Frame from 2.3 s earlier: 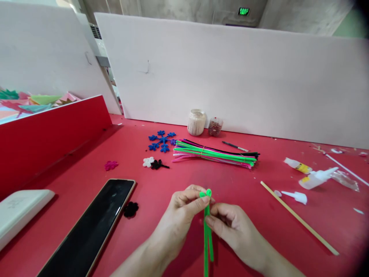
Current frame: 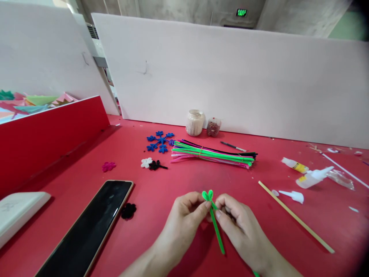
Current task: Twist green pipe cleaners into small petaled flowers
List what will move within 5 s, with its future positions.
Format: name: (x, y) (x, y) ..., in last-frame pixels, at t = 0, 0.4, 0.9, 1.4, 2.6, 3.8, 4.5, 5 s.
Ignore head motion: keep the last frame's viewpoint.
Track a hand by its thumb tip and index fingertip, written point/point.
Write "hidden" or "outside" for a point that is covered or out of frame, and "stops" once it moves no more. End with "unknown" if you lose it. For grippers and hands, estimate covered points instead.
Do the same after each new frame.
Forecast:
green pipe cleaner with petal loops: (211, 208) (212, 205) (209, 204) (210, 209) (219, 213) (211, 215) (214, 210) (213, 204)
left hand: (217, 202)/(216, 212) (219, 205)/(218, 211) (218, 207)/(218, 207) (213, 199)/(213, 212) (222, 213)/(221, 229) (215, 201)/(219, 221) (216, 202)/(219, 217) (213, 199)/(214, 218)
right hand: (216, 210)/(218, 220) (215, 209)/(220, 220) (213, 210)/(219, 220) (215, 212)/(214, 221) (222, 201)/(230, 215) (216, 221)/(220, 230) (218, 221)/(224, 224) (218, 209)/(219, 219)

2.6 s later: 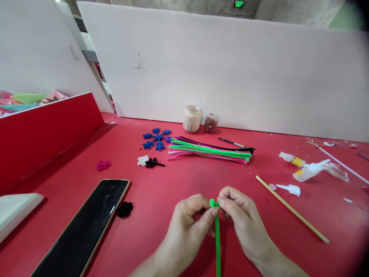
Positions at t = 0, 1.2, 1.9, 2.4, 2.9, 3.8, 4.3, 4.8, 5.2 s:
green pipe cleaner with petal loops: (216, 209) (208, 212) (211, 207) (210, 200) (210, 197) (211, 202) (214, 205) stops
left hand: (219, 209)/(218, 225) (212, 198)/(216, 217) (213, 199)/(216, 213) (210, 196)/(211, 214) (214, 197)/(214, 209) (215, 205)/(215, 220) (218, 210)/(210, 228) (217, 204)/(211, 223) (218, 203)/(210, 223)
right hand: (219, 197)/(227, 211) (213, 217)/(217, 226) (215, 217)/(221, 219) (215, 205)/(216, 215) (215, 198)/(216, 207) (219, 204)/(222, 210) (220, 205)/(222, 212) (221, 208)/(222, 213) (221, 203)/(222, 210)

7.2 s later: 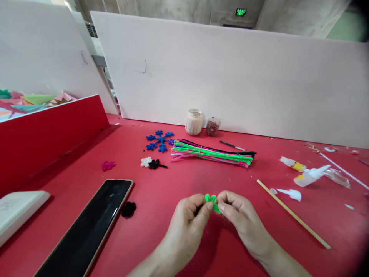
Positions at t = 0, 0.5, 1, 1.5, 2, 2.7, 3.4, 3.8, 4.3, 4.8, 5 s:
left hand: (216, 203)/(215, 217) (211, 199)/(214, 208) (215, 202)/(214, 216) (214, 199)/(213, 212) (216, 201)/(212, 214) (216, 202)/(211, 218) (214, 204)/(208, 223) (214, 201)/(215, 214) (215, 205)/(210, 220) (214, 208)/(207, 224) (211, 208)/(207, 225)
right hand: (217, 202)/(224, 214) (217, 209)/(216, 197) (220, 203)/(216, 195) (223, 207)/(218, 196) (220, 209)/(214, 208) (223, 212)/(214, 209) (218, 208)/(221, 216) (220, 211)/(213, 201) (221, 214)/(216, 212) (219, 216)/(215, 215) (220, 213)/(216, 216)

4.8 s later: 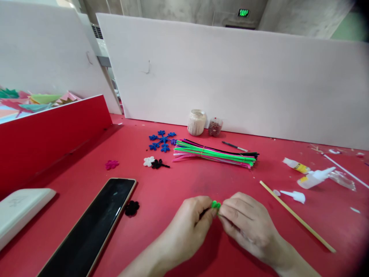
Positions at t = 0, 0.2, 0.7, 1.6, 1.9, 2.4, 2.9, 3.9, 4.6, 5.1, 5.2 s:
green pipe cleaner with petal loops: (216, 205) (217, 205) (222, 208) (220, 208) (217, 201) (219, 206) (215, 205) (216, 209) (210, 211) stops
left hand: (217, 209)/(211, 224) (214, 208)/(210, 225) (214, 214)/(218, 227) (216, 214)/(210, 230) (218, 203)/(218, 219) (221, 201)/(221, 214) (220, 205)/(222, 212) (224, 212)/(223, 217) (212, 200)/(212, 209) stops
right hand: (223, 216)/(218, 215) (223, 213)/(220, 217) (220, 209)/(225, 219) (220, 213)/(224, 222) (223, 202)/(221, 210) (224, 201)/(225, 211) (221, 203)/(226, 215) (223, 205)/(227, 215) (216, 209)/(226, 221) (211, 219)/(218, 226) (211, 218)/(218, 225)

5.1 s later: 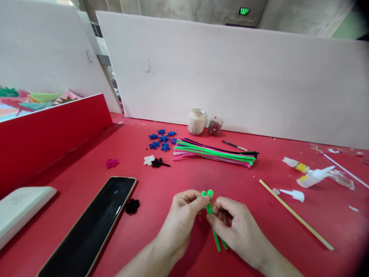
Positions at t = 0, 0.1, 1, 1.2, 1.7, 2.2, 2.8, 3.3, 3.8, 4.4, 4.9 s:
green pipe cleaner with petal loops: (209, 208) (209, 208) (211, 209) (212, 206) (212, 208) (216, 218) (218, 215) (215, 206) (212, 205) (212, 206) (219, 215)
left hand: (210, 197)/(209, 208) (210, 197)/(210, 208) (213, 197)/(213, 207) (206, 188)/(213, 203) (213, 198)/(215, 210) (217, 205)/(212, 216) (218, 209)/(214, 226) (217, 203)/(211, 220) (217, 200)/(206, 215) (218, 207)/(210, 222) (217, 218)/(211, 233)
right hand: (211, 217)/(218, 224) (211, 217)/(217, 223) (209, 216)/(219, 230) (212, 215)/(219, 227) (211, 216)/(222, 228) (221, 227)/(228, 234) (228, 221)/(232, 231) (220, 209)/(217, 210) (221, 208)/(215, 206) (223, 214)/(215, 209) (224, 222)/(227, 233)

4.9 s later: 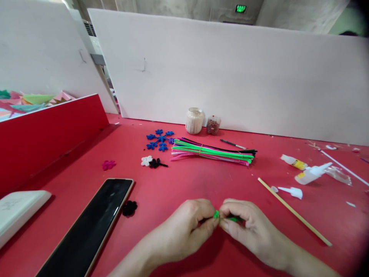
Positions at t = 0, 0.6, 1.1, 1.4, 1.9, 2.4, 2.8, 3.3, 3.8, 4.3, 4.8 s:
green pipe cleaner with petal loops: (217, 215) (220, 213) (215, 217) (219, 216) (226, 225) (220, 219) (221, 220) (226, 226) (226, 223) (220, 222) (217, 213)
left hand: (215, 218)/(209, 234) (219, 215)/(211, 230) (222, 210)/(215, 230) (219, 220)/(209, 236) (224, 235)/(219, 254) (221, 212)/(220, 230) (226, 219)/(214, 236) (216, 232)/(219, 245) (223, 214)/(218, 232) (221, 212)/(219, 229) (222, 210)/(217, 230)
right hand: (222, 222)/(225, 233) (226, 214)/(217, 205) (236, 221)/(220, 214) (226, 217)/(230, 231) (232, 236)/(230, 245) (242, 223)/(223, 215) (232, 220)/(228, 227) (228, 229)/(234, 241) (238, 205)/(228, 206) (238, 223)/(227, 221) (232, 223)/(223, 222)

